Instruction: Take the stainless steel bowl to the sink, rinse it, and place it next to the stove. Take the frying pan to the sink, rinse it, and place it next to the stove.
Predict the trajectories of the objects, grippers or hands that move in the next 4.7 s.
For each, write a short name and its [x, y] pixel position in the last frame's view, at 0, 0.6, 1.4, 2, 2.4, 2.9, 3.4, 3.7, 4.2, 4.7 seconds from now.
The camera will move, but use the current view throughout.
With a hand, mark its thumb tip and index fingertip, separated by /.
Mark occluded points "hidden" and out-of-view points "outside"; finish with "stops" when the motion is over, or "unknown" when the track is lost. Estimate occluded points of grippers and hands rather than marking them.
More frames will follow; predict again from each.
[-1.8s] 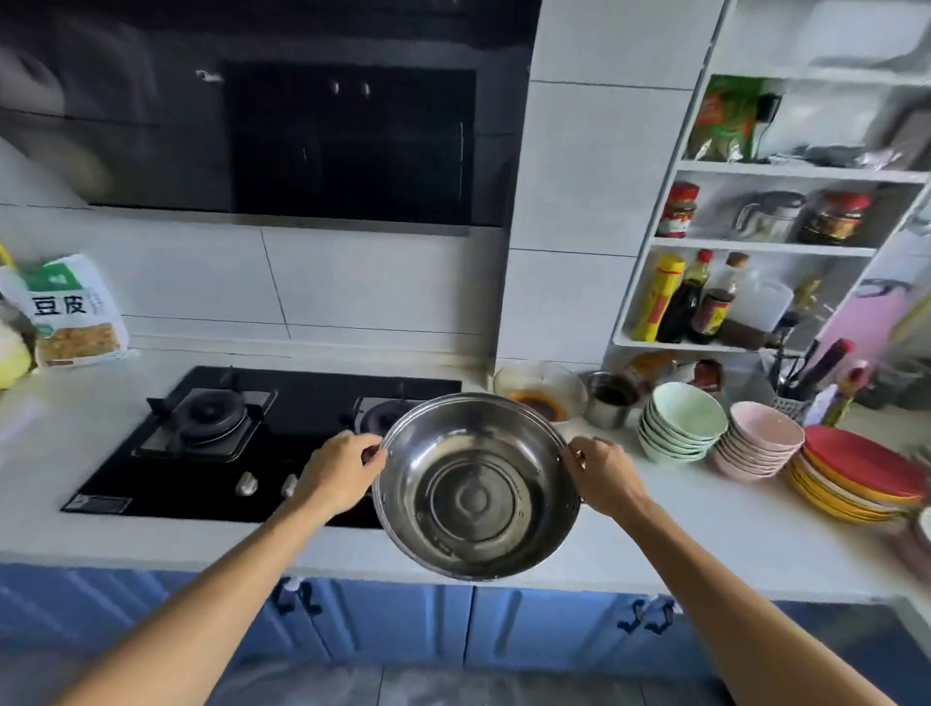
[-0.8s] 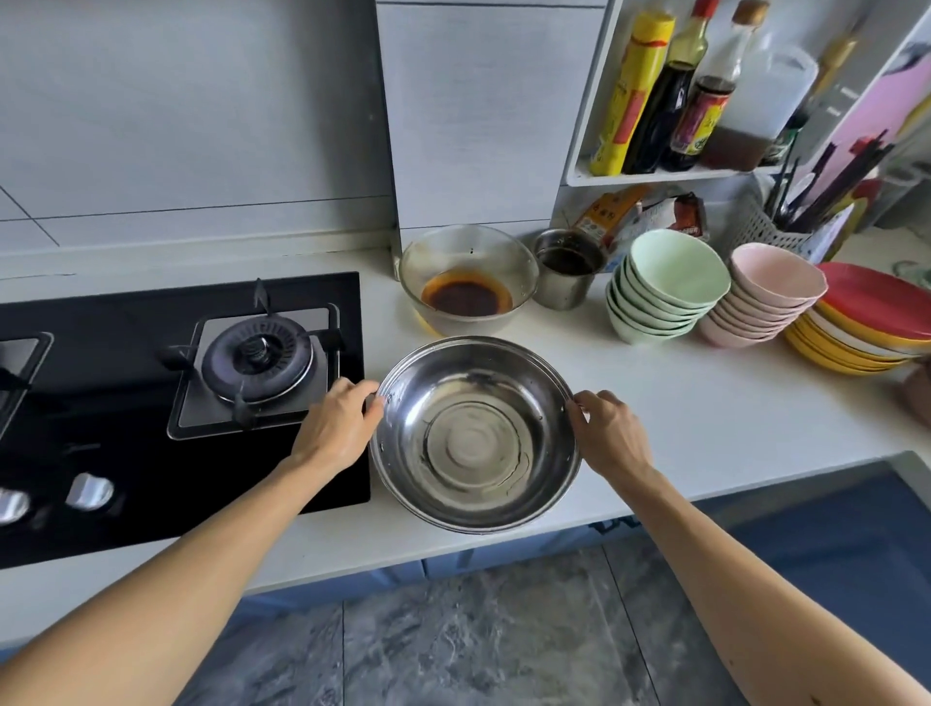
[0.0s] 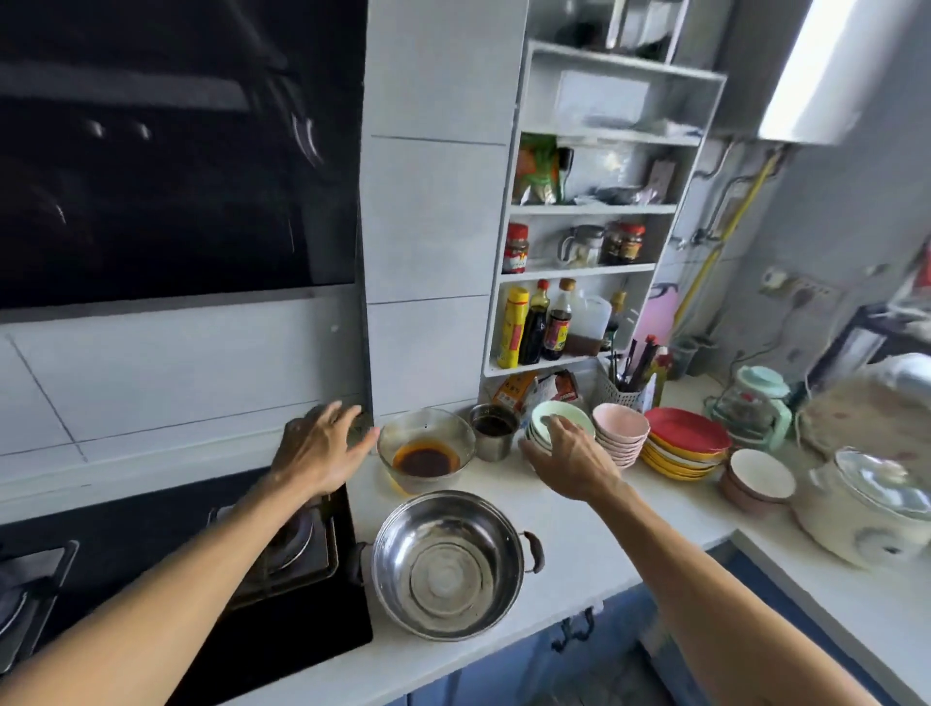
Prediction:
left hand: [378, 421]/[352, 409] [639, 380]/[607, 363] outside outside outside outside outside unknown
right hand: [520, 438]/[545, 426] [903, 482]/outside unknown

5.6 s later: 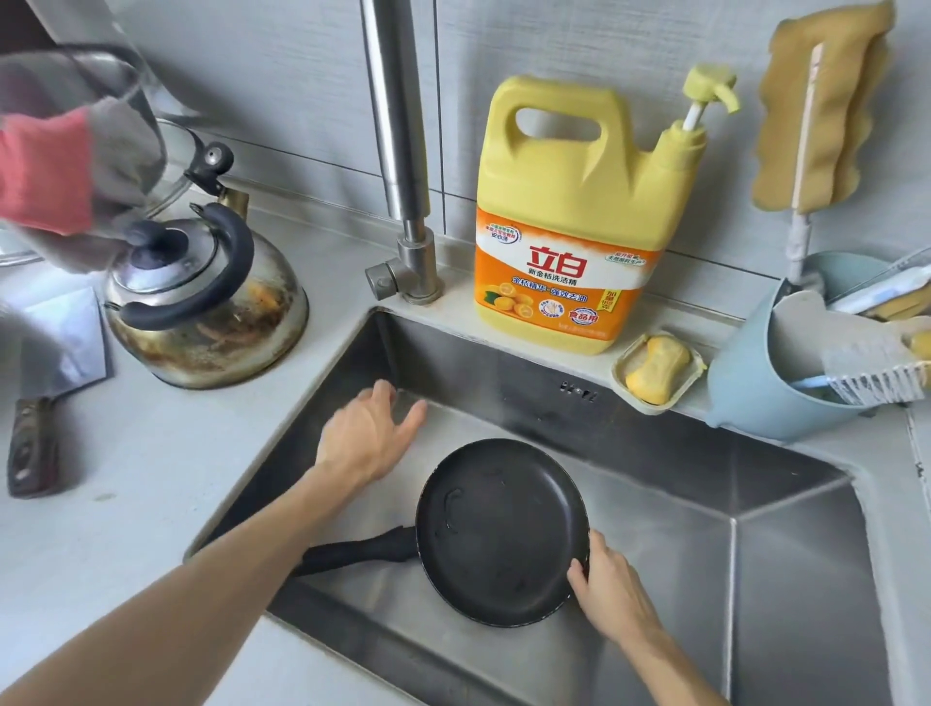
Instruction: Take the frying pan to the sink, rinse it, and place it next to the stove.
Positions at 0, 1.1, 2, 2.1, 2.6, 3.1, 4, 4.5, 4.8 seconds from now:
black frying pan: [502, 531] [501, 531] [512, 483] [514, 480] [527, 474] [455, 476] [457, 510] [493, 524] [502, 531]
left hand: [422, 401]/[390, 401] [385, 304]/[370, 317] [423, 497]/[408, 496] [423, 489]/[405, 486] [432, 482]/[407, 469] [351, 498]/[322, 494] [347, 508]/[320, 521] [400, 507]/[381, 516] [409, 522]/[400, 527]
right hand: [578, 558]/[583, 549] [573, 558]/[585, 552] [596, 527]/[607, 497] [594, 529]/[608, 502] [608, 533]/[620, 527] [545, 519]/[551, 501] [567, 536]/[572, 538] [587, 550]/[588, 558] [589, 552]/[585, 537]

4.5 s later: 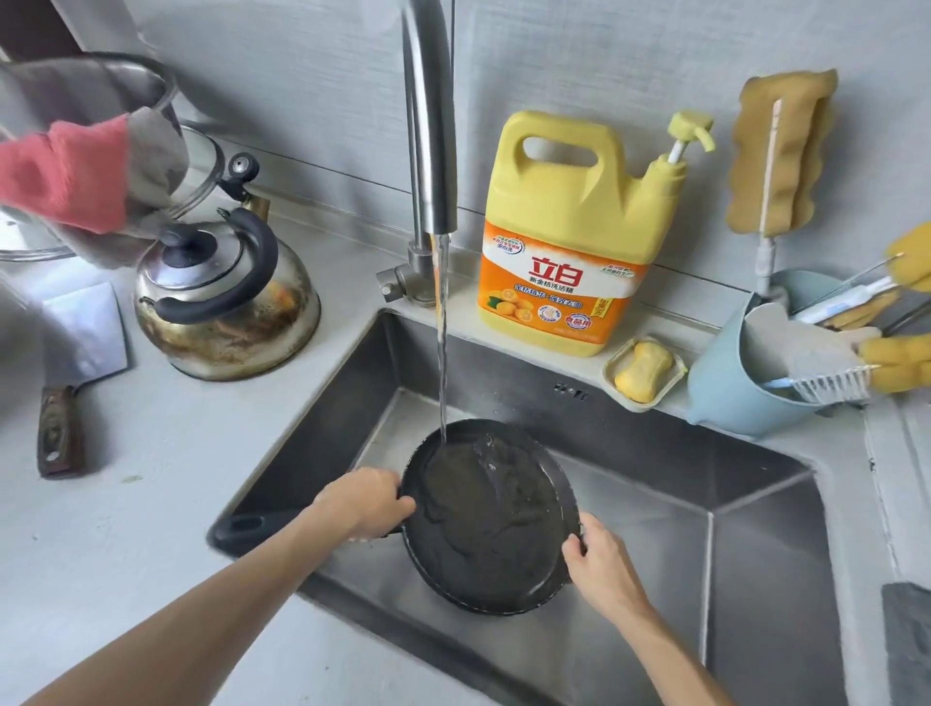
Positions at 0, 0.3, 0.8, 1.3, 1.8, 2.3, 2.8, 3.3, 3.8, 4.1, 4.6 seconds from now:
black frying pan: [489, 515] [496, 523] [499, 531] [497, 532] [496, 531] [514, 502] [556, 412] [636, 344] [694, 377] [737, 457] hidden
left hand: [403, 497]/[385, 505] [409, 514]/[400, 519] [422, 475]/[404, 480] [401, 296]/[374, 295] [440, 531]/[404, 514] [427, 513]/[417, 505] [427, 434]/[412, 418] [436, 373]/[410, 342] [435, 333]/[417, 329] [437, 384]/[367, 366] unknown
right hand: [577, 540]/[577, 547] [578, 542]/[574, 529] [577, 547]/[577, 535] [575, 548]/[574, 535] [575, 549]/[574, 534] [602, 534]/[606, 519] [683, 473]/[712, 441] [848, 432]/[912, 398] outside outside unknown

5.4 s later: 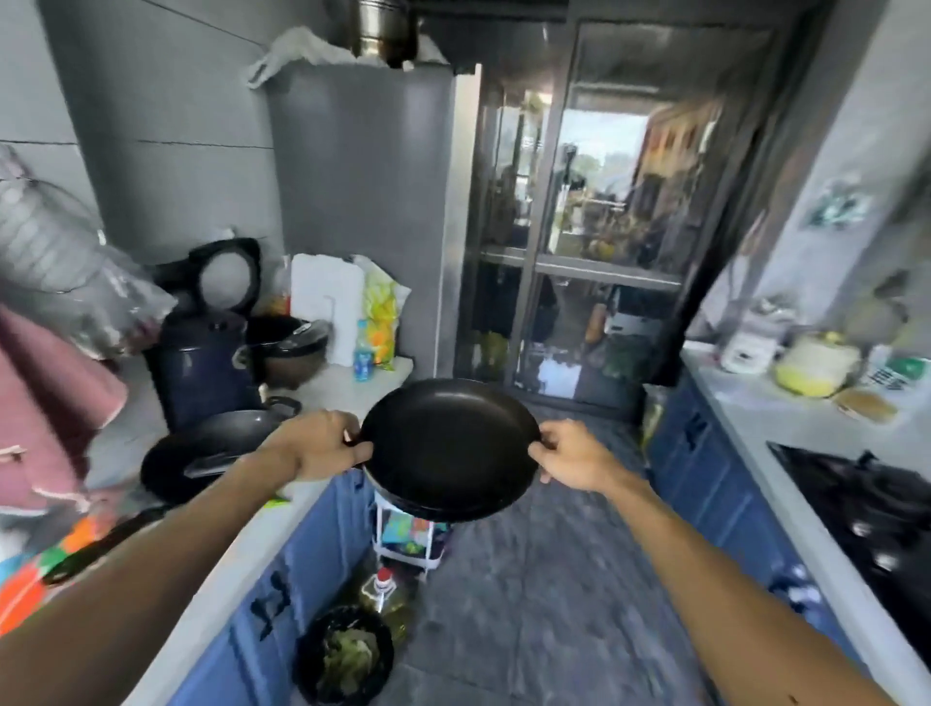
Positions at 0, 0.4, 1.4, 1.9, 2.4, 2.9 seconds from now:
black frying pan: [449, 448] [635, 410] [732, 351] [786, 370] [796, 413] [786, 429]
left hand: [374, 448]/[349, 451] [577, 394]/[553, 397] [697, 335]/[682, 334] [758, 351]/[753, 352] [777, 390]/[773, 392] [770, 409]/[770, 410]
right hand: [538, 447]/[533, 461] [713, 425]/[710, 436] [782, 370]/[784, 376] [819, 394]/[818, 401] [815, 439]/[814, 445] [804, 450]/[803, 455]

